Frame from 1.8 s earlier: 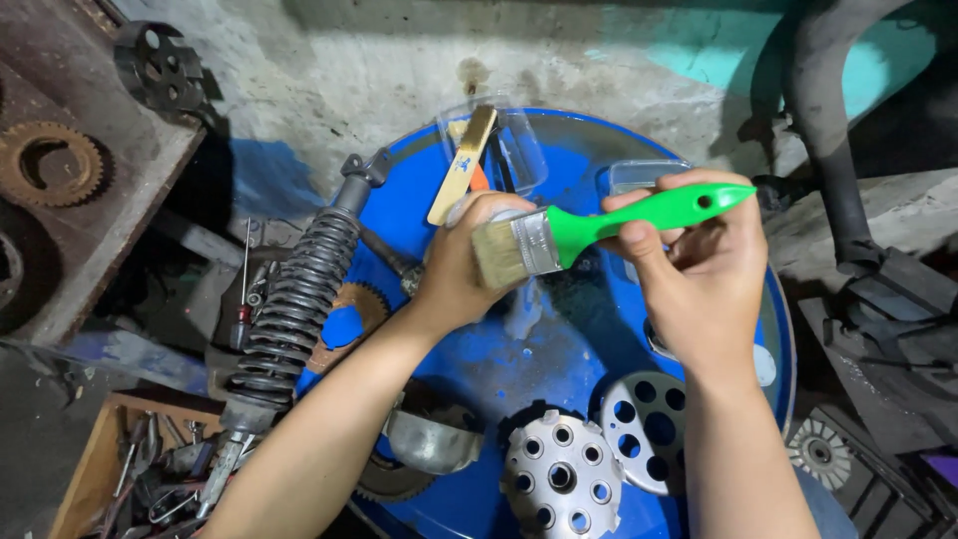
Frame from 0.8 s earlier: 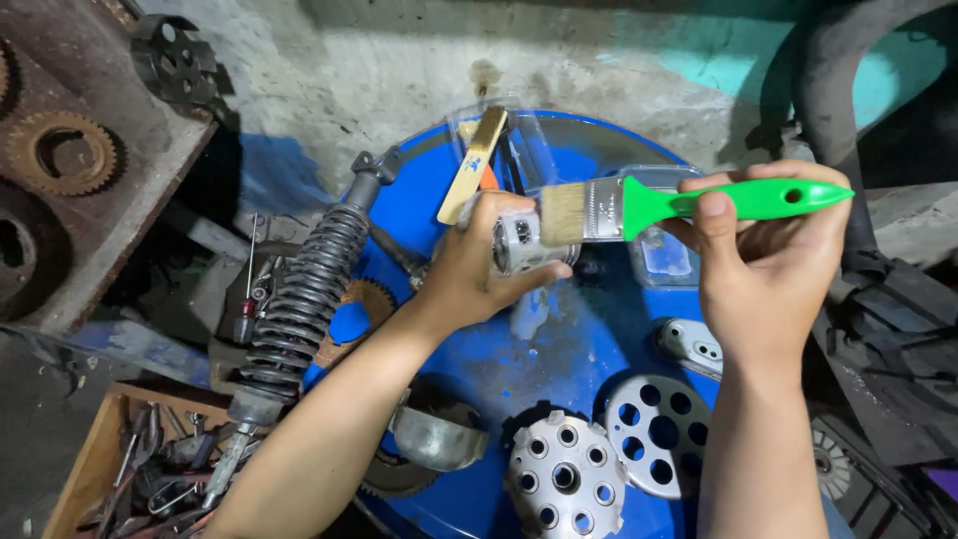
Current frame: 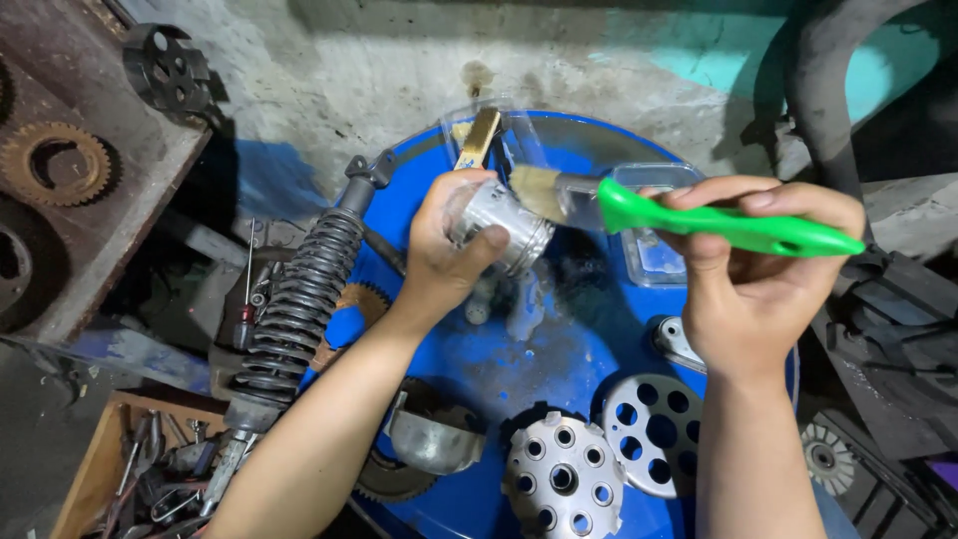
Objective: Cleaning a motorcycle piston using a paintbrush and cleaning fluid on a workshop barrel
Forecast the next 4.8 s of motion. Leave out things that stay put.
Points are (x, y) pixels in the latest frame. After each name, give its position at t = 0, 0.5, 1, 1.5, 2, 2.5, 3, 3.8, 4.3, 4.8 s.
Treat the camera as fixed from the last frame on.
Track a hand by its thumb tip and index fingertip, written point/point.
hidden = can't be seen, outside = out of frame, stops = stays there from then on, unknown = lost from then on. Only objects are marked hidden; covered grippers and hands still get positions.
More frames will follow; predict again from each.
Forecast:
green-handled paintbrush: (674, 219) (660, 209) (637, 213) (650, 210) (659, 205) (633, 219) (646, 210) (668, 196) (660, 200) (641, 224)
silver motorcycle piston: (501, 226) (501, 225) (496, 223) (491, 223) (496, 222) (501, 210) (502, 224) (498, 213) (492, 214) (486, 207)
left hand: (498, 229)/(489, 178) (459, 195)/(500, 167) (442, 199)/(517, 174) (430, 190)/(508, 169) (449, 185)/(505, 167) (472, 191)/(513, 188) (469, 194)/(524, 186) (467, 184)/(492, 180) (462, 179)/(493, 177) (437, 172)/(504, 178)
right hand: (708, 228)/(763, 213) (703, 193)/(745, 177) (673, 203)/(715, 184) (688, 201)/(729, 180) (695, 200)/(740, 179) (648, 218)/(699, 193) (670, 203)/(715, 181) (698, 190)/(746, 171) (680, 201)/(733, 182) (649, 241)/(707, 231)

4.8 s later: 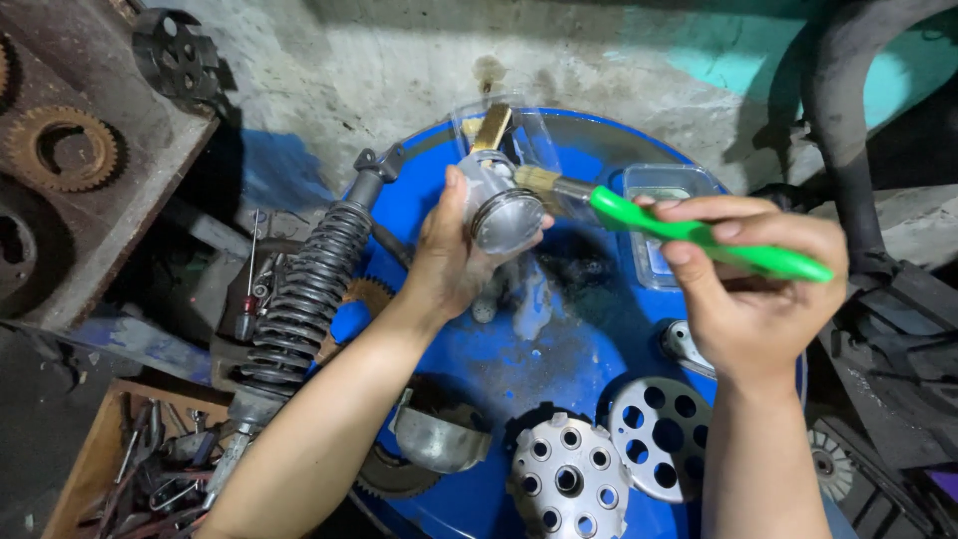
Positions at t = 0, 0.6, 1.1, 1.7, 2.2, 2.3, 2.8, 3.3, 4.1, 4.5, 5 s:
green-handled paintbrush: (662, 228) (602, 278) (636, 246) (630, 259) (635, 272) (653, 244) (645, 286) (693, 218) (672, 247) (659, 265) (642, 270)
silver motorcycle piston: (498, 205) (485, 186) (487, 198) (485, 201) (497, 206) (498, 215) (507, 214) (511, 230) (509, 227) (504, 211) (489, 202)
left hand: (450, 169)/(517, 176) (430, 165)/(502, 161) (445, 161)/(511, 163) (448, 167)/(515, 190) (451, 166)/(513, 192) (452, 168)/(509, 184) (472, 175)/(524, 186) (488, 191)/(520, 203) (485, 199)/(517, 195) (477, 177)/(521, 192) (441, 172)/(496, 197)
right hand: (669, 245)/(729, 236) (604, 309)/(637, 302) (638, 272)/(678, 284) (632, 289)/(674, 302) (645, 303)/(674, 302) (653, 272)/(693, 278) (649, 303)/(673, 273) (708, 218)/(755, 208) (689, 267)/(710, 276) (673, 289)/(695, 299) (645, 298)/(676, 306)

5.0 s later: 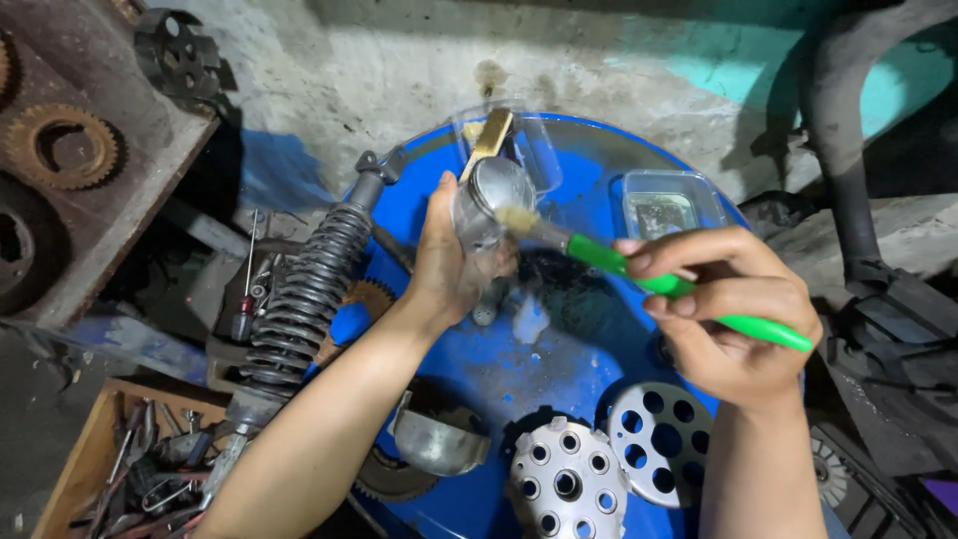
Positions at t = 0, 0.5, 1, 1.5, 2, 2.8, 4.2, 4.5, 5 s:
green-handled paintbrush: (647, 275) (639, 267) (654, 250) (659, 254) (673, 259) (725, 236) (678, 276) (666, 273) (646, 271)
silver motorcycle piston: (493, 205) (498, 204) (510, 205) (514, 204) (518, 205) (524, 214) (513, 216) stops
left hand: (446, 175)/(500, 200) (454, 168)/(521, 182) (472, 179)/(527, 188) (478, 194)/(533, 187) (480, 209)/(531, 194) (534, 260)/(538, 195) (551, 242)/(515, 195) (552, 239)/(523, 186) (539, 220)/(537, 189)
right hand: (649, 303)/(680, 312) (642, 305)/(668, 310) (653, 280)/(668, 293) (663, 278)/(676, 287) (678, 281)/(687, 286) (742, 253)/(792, 242) (686, 304)/(705, 306) (671, 303)/(691, 305) (675, 330)/(698, 316)

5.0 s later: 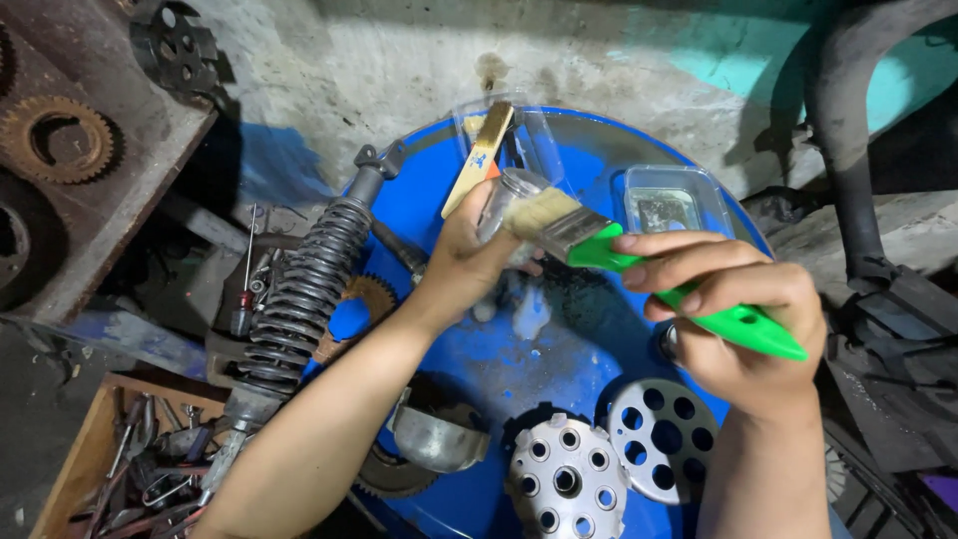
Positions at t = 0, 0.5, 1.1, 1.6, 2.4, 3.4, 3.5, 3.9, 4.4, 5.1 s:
green-handled paintbrush: (647, 269) (683, 242) (693, 248) (707, 240) (695, 249) (691, 241) (690, 242) (707, 225) (715, 234) (678, 260)
silver motorcycle piston: (510, 210) (515, 214) (517, 224) (518, 226) (510, 221) (520, 234) (518, 235) (526, 242) (506, 220) (498, 219)
left hand: (538, 217)/(535, 186) (482, 227)/(533, 189) (514, 232)/(536, 186) (517, 239)/(535, 186) (558, 255)/(515, 167) (556, 263)/(542, 195) (555, 264)/(539, 195) (555, 265)/(539, 203) (515, 253)/(510, 180) (459, 206)/(531, 185)
right hand: (676, 329)/(699, 315) (690, 254)/(746, 245) (705, 262)/(791, 259) (719, 257)/(802, 241) (701, 260)/(783, 247) (709, 228)/(789, 225) (702, 234)/(781, 227) (715, 231)/(804, 210) (730, 242)/(815, 215) (690, 276)/(766, 241)

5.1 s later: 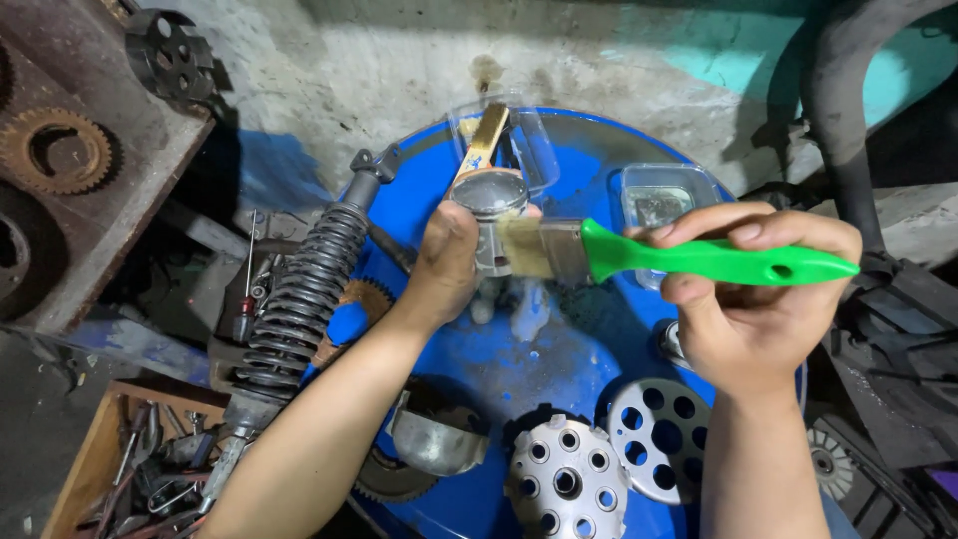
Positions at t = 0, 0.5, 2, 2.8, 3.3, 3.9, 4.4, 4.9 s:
green-handled paintbrush: (668, 259) (669, 252) (670, 249) (677, 231) (650, 262) (673, 245) (650, 248) (664, 228)
left hand: (450, 208)/(524, 185) (473, 223)/(507, 170) (504, 253)/(499, 159) (440, 228)/(487, 154) (442, 215)/(493, 164) (478, 208)/(508, 195) (463, 209)/(519, 187) (428, 217)/(517, 158)
right hand: (680, 275)/(756, 238) (662, 259)/(751, 249) (680, 263)/(757, 252) (685, 236)/(759, 231) (659, 295)/(735, 254) (682, 264)/(764, 242) (651, 258)/(724, 254) (684, 242)/(741, 230)

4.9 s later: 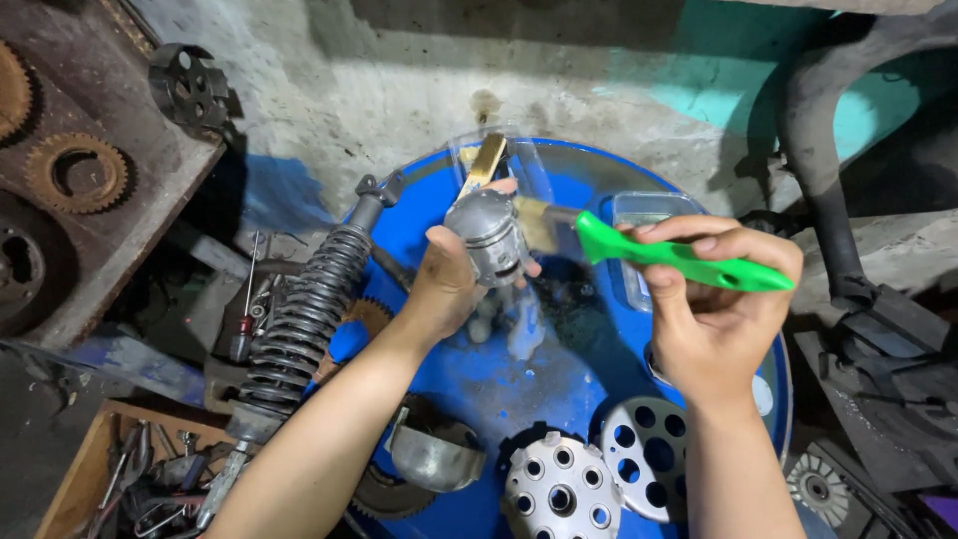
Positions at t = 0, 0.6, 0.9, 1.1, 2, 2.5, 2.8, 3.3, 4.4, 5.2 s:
green-handled paintbrush: (647, 252) (645, 259) (626, 287) (648, 255) (646, 271) (657, 261) (610, 288) (637, 267) (671, 261) (664, 241)
silver motorcycle piston: (489, 237) (485, 236) (486, 235) (490, 240) (496, 240) (492, 238) (496, 235) (488, 238) (491, 246) (523, 272)
left hand: (431, 239)/(513, 186) (430, 231)/(508, 184) (430, 229)/(508, 191) (438, 231)/(514, 191) (450, 217)/(513, 205) (435, 221)/(525, 242) (438, 222)/(529, 227) (427, 213)/(520, 217) (538, 274)/(513, 215) (549, 296)/(530, 232)
right hand: (664, 264)/(714, 253) (663, 267)/(719, 263) (643, 301)/(692, 290) (669, 263)/(723, 259) (658, 274)/(716, 264) (672, 258)/(726, 257) (618, 293)/(667, 281) (657, 275)/(708, 259) (702, 257)/(762, 250) (687, 243)/(743, 226)

